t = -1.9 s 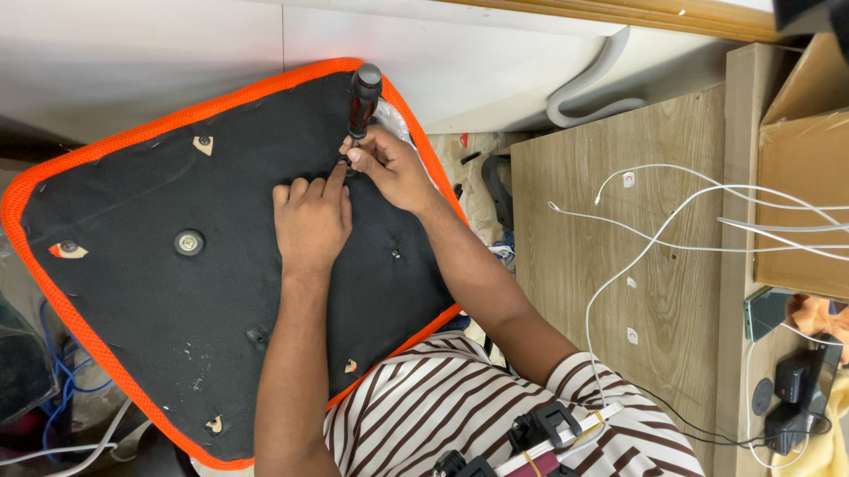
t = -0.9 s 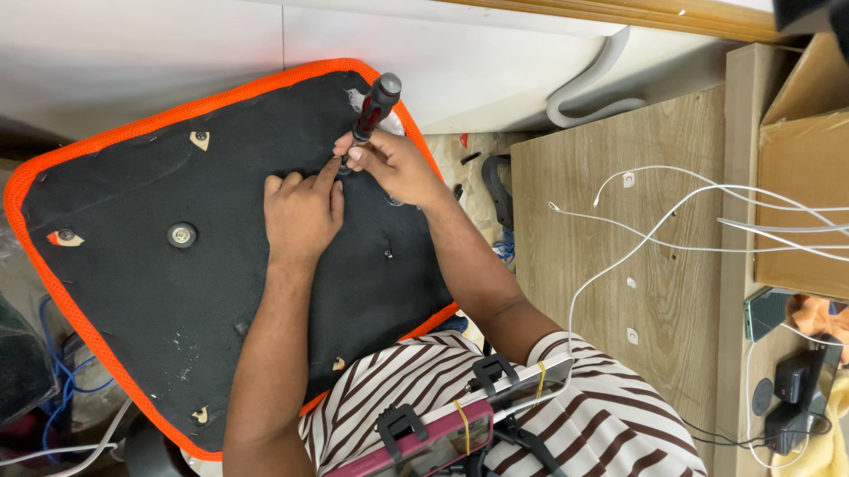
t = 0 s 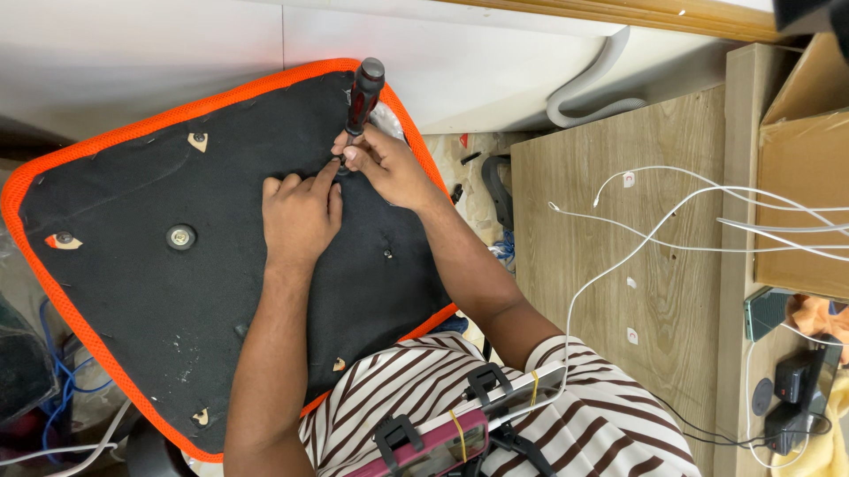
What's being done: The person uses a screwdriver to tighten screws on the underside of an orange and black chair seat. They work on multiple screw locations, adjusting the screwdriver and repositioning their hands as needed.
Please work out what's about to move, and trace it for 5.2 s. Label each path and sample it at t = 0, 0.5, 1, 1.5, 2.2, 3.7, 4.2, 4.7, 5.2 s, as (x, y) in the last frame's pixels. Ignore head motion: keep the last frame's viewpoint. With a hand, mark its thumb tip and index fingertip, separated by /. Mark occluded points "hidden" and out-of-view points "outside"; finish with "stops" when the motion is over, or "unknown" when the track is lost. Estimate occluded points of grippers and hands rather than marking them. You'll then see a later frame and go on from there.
red and black screwdriver: (362, 103) (374, 114) (380, 103) (409, 120) (446, 152) (396, 107) (394, 109) (387, 102) (405, 118)
orange and black chair seat: (233, 253) (234, 254) (236, 256) (243, 261) (252, 269) (246, 260) (247, 249) (244, 248) (253, 247)
left hand: (337, 184)/(332, 164) (338, 184)/(334, 165) (341, 187)/(336, 165) (352, 195)/(347, 172) (365, 211)/(363, 190) (350, 191)/(342, 170) (346, 178)/(339, 161) (343, 185)/(339, 166) (354, 186)/(351, 168)
right hand: (345, 150)/(340, 145) (343, 152)/(351, 149) (352, 149)/(356, 146) (368, 162)/(359, 158) (382, 178)/(381, 171) (371, 160)/(363, 155) (360, 157)/(357, 147) (352, 155)/(357, 150) (370, 160)/(371, 154)

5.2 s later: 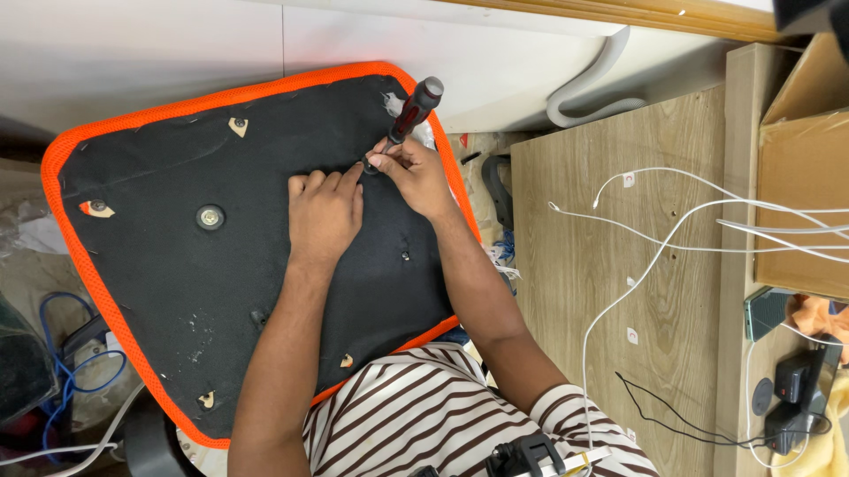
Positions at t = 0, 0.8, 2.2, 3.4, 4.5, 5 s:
red and black screwdriver: (411, 115) (430, 132) (424, 136) (412, 152) (410, 142) (413, 144)
orange and black chair seat: (257, 244) (263, 250) (267, 258) stops
left hand: (359, 184)/(356, 166) (370, 185)/(365, 167) (368, 191)/(372, 171) (371, 200)/(372, 182) (372, 204)/(373, 195) (373, 203)/(373, 196)
right hand: (375, 158)/(376, 151) (384, 160)/(386, 158) (388, 166)/(390, 162) (379, 172)/(379, 171) (381, 171)/(377, 159) (383, 171)/(379, 154)

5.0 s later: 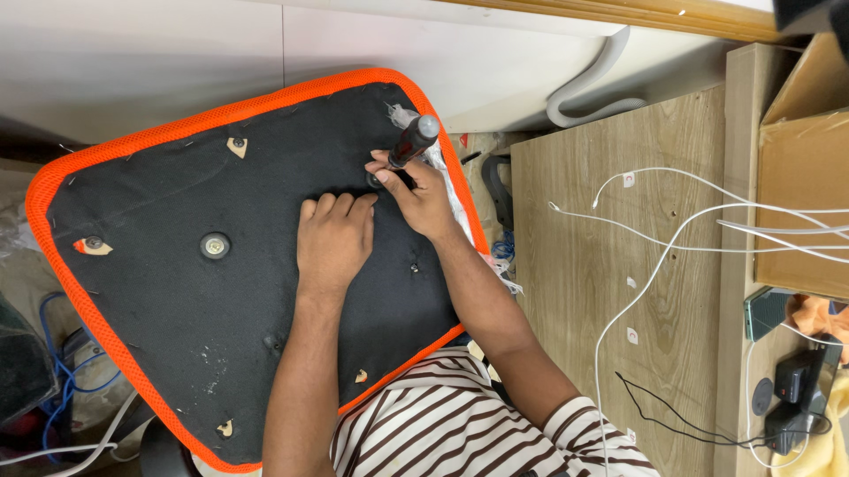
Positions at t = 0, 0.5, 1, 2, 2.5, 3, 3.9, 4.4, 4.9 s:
red and black screwdriver: (410, 144) (418, 145) (435, 145) (430, 152) (424, 158) (441, 152) (449, 191) (417, 247) (329, 182)
small black hex key: hidden hidden hidden hidden (310, 224) (328, 224) (324, 231) hidden hidden
left hand: (369, 205)/(369, 198) (369, 206)/(368, 198) (349, 217)/(352, 187) (314, 249)/(310, 219) (311, 240)/(299, 229) (332, 237)/(315, 229) (329, 244)/(311, 240) (300, 242)/(299, 233) (183, 265)/(162, 261)
right hand: (379, 172)/(375, 156) (380, 174)/(380, 165) (379, 173)/(384, 167) (384, 178)/(377, 172) (375, 181)/(378, 178) (381, 175)/(373, 165) (385, 187)/(376, 181) (356, 206)/(347, 199) (262, 199)/(249, 210)

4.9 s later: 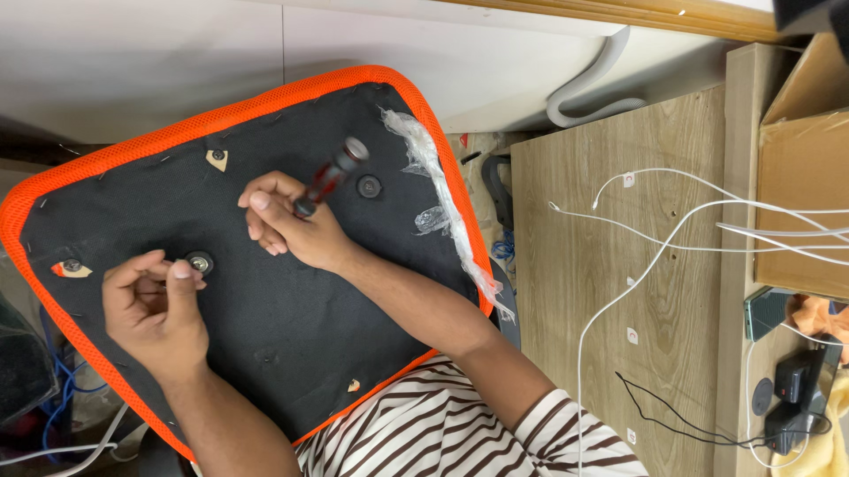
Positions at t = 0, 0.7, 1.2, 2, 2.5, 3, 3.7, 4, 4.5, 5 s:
red and black screwdriver: (326, 180) (239, 172) (209, 168) (175, 180) (117, 179) (126, 201) (104, 189) (124, 191) (130, 171) (163, 169)
orange and black chair seat: (248, 272) (244, 251) (243, 245) (239, 241) (238, 241) (246, 240) (249, 240) (249, 241) (249, 241) (267, 238)
round black foot with silver centre: (199, 264) (199, 264) (187, 229) hidden hidden hidden hidden hidden hidden hidden
left hand: (181, 264)/(160, 261) (200, 256)/(174, 236) (186, 232)/(175, 226) (172, 230)/(159, 239) (173, 226)/(159, 232) (189, 230)/(171, 235) (189, 219)/(176, 233) (192, 222)/(177, 239) (193, 225)/(179, 236) (218, 217)/(201, 212)
right hand: (259, 198)/(246, 209) (182, 218)/(189, 205) (157, 204)/(182, 204) (147, 222)/(137, 182) (154, 218)/(134, 186) (169, 224)/(162, 204) (170, 219)/(154, 211) (174, 224)/(157, 213) (175, 221)/(148, 207) (202, 207)/(184, 190)

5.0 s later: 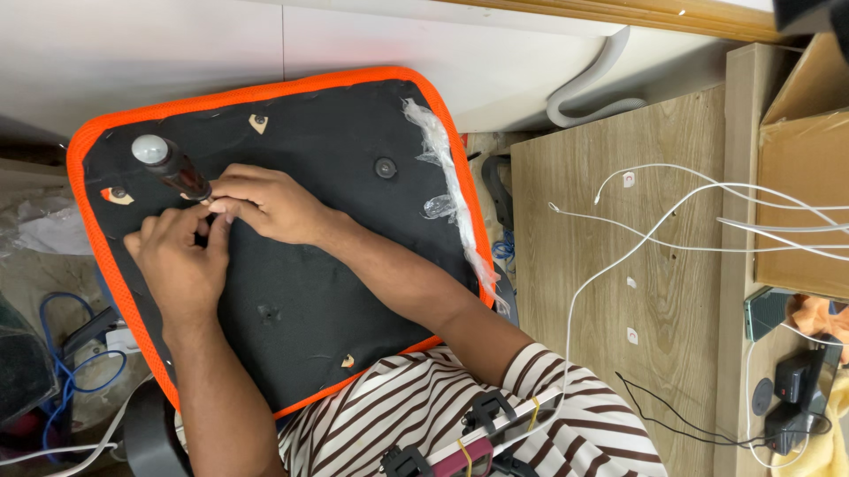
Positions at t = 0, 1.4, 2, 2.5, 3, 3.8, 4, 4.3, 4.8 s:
red and black screwdriver: (178, 171) (233, 117) (167, 135) (234, 95) (231, 99) (230, 104) (227, 102) (221, 98) (228, 127)
left hand: (228, 219)/(212, 213) (243, 187)/(226, 194) (217, 200)/(198, 207) (222, 193)/(204, 208) (194, 220)/(207, 214) (191, 214)/(204, 223) (183, 209)/(186, 192) (184, 201)/(200, 230) (203, 216)/(192, 225)
right hand: (214, 209)/(198, 192) (236, 181)/(223, 166) (203, 191)/(190, 180) (232, 167)/(216, 148) (233, 174)/(218, 152) (225, 168)/(213, 155) (222, 168)/(210, 151) (221, 169)/(210, 151) (238, 199)/(229, 181)

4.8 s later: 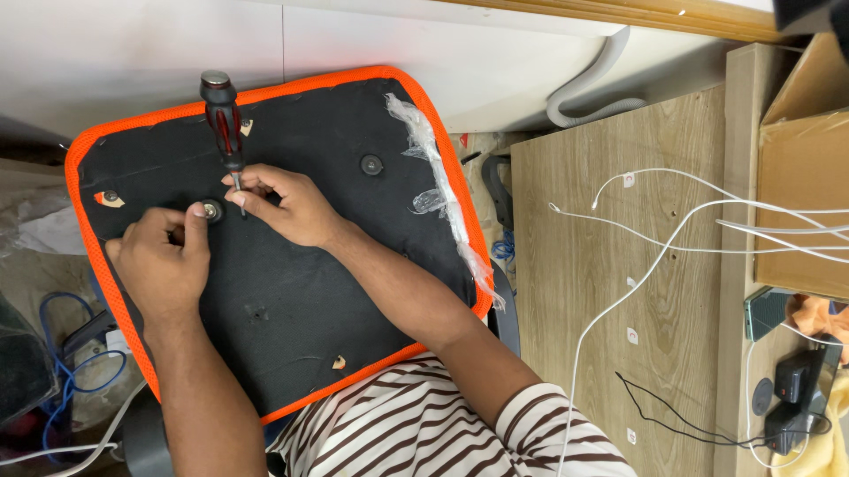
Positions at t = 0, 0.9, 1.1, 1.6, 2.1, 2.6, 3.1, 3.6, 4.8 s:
red and black screwdriver: (225, 127) (150, 232) (139, 250) (127, 259) (118, 220) (343, 315) stops
orange and black chair seat: (268, 241) (245, 263) (238, 265) (233, 261) (229, 251) stops
round black foot with silver centre: (210, 211) (187, 254) (179, 260) (159, 276) (165, 262) (172, 248) (178, 234) (195, 239) (214, 221)
left hand: (201, 217)/(190, 225) (192, 268)/(173, 270) (186, 282)/(164, 293) (172, 278)/(149, 275) (152, 251)/(156, 252) (153, 272)/(155, 269) (195, 230)/(169, 222) (209, 235)/(162, 220) (202, 227)/(195, 219)
right hand: (236, 200)/(227, 181) (227, 243)/(213, 234) (213, 253)/(199, 246) (204, 251)/(191, 244) (189, 230)/(182, 211) (245, 241)/(243, 241) (202, 235)/(178, 215) (219, 241)/(191, 214) (274, 239)/(265, 231)

